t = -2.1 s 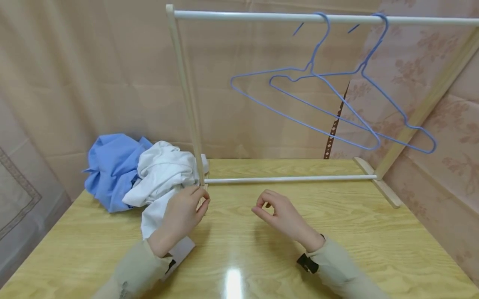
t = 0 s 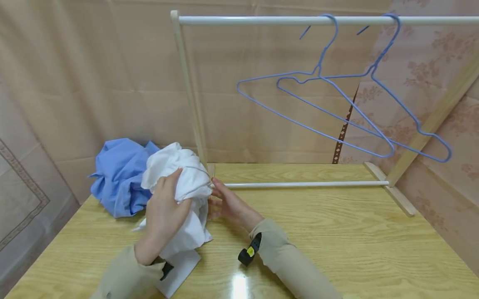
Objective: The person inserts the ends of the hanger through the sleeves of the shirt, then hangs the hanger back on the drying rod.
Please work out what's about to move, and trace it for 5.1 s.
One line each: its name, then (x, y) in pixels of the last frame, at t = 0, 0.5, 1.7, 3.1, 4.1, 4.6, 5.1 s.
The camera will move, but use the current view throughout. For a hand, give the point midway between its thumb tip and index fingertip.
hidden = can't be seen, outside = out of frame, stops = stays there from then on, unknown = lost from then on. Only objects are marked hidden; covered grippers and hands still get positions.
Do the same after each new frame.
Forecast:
white button-up shirt: (183, 195) (191, 198) (218, 190) (226, 220) (227, 220) (231, 222) (233, 218)
left hand: (184, 183) (198, 190) (229, 212) (224, 204) (213, 197) (217, 197) (206, 190)

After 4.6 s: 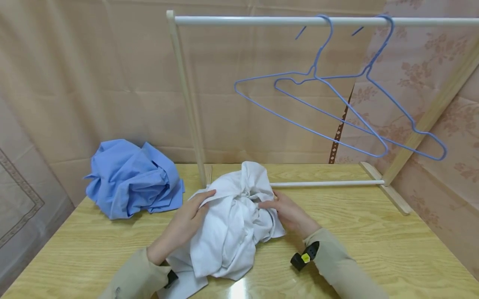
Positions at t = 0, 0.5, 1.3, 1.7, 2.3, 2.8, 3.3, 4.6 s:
white button-up shirt: (228, 223) (230, 218) (225, 220) (224, 220) (223, 218) (223, 222) (222, 222) (217, 211)
left hand: (214, 197) (204, 191) (183, 182) (170, 177) (150, 172) (160, 175) (210, 202) (268, 227)
right hand: (261, 198) (275, 182) (287, 171) (295, 169) (295, 166) (289, 173) (276, 183) (283, 175)

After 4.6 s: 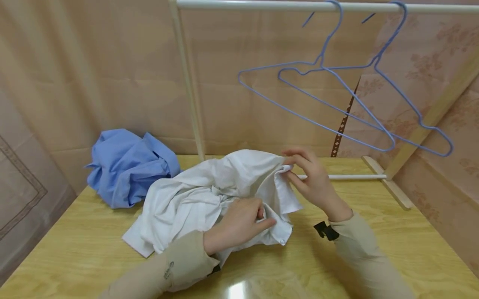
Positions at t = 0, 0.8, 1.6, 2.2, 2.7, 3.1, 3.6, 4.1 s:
white button-up shirt: (217, 203) (225, 207) (227, 211) (231, 206) (242, 211) (237, 212) (245, 213) (251, 218)
left hand: (268, 220) (275, 213) (283, 217) (259, 198) (242, 188) (219, 173) (207, 163) (213, 159)
right hand: (284, 169) (292, 159) (304, 151) (290, 157) (278, 177) (292, 172) (309, 171) (315, 174)

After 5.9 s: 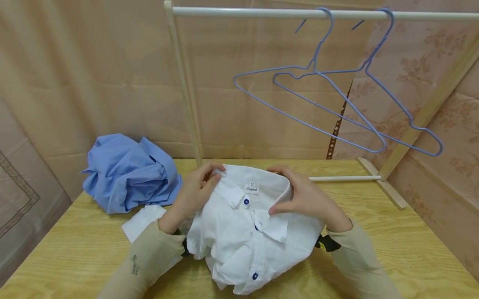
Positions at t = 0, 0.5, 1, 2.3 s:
left hand: (223, 172) (219, 172) (223, 169) (230, 180)
right hand: (268, 190) (273, 212) (271, 178) (305, 107)

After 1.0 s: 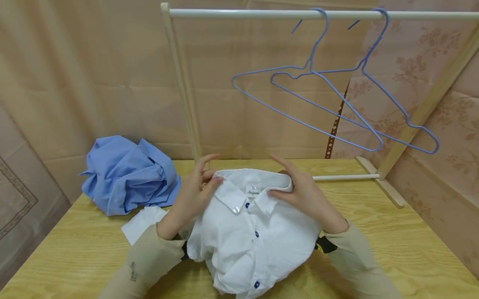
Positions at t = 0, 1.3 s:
left hand: (222, 169) (229, 180)
right hand: (270, 178) (303, 106)

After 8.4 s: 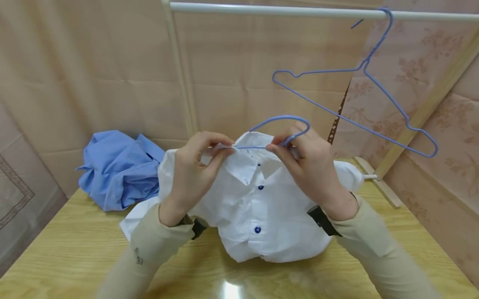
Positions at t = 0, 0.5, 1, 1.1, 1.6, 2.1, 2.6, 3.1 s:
white button-up shirt: (256, 203) (257, 213) (252, 211) (250, 209) (255, 214) (256, 215) (259, 211) (257, 207)
blue wire hanger: (282, 150) (284, 159) (267, 146) (266, 146) (275, 164) (273, 162) (286, 150) (278, 146)
left hand: (232, 146) (225, 169) (213, 166) (210, 165) (216, 163) (213, 165) (204, 163) (192, 159)
right hand: (273, 145) (278, 147) (293, 151) (295, 155) (285, 170) (292, 170) (307, 157) (313, 164)

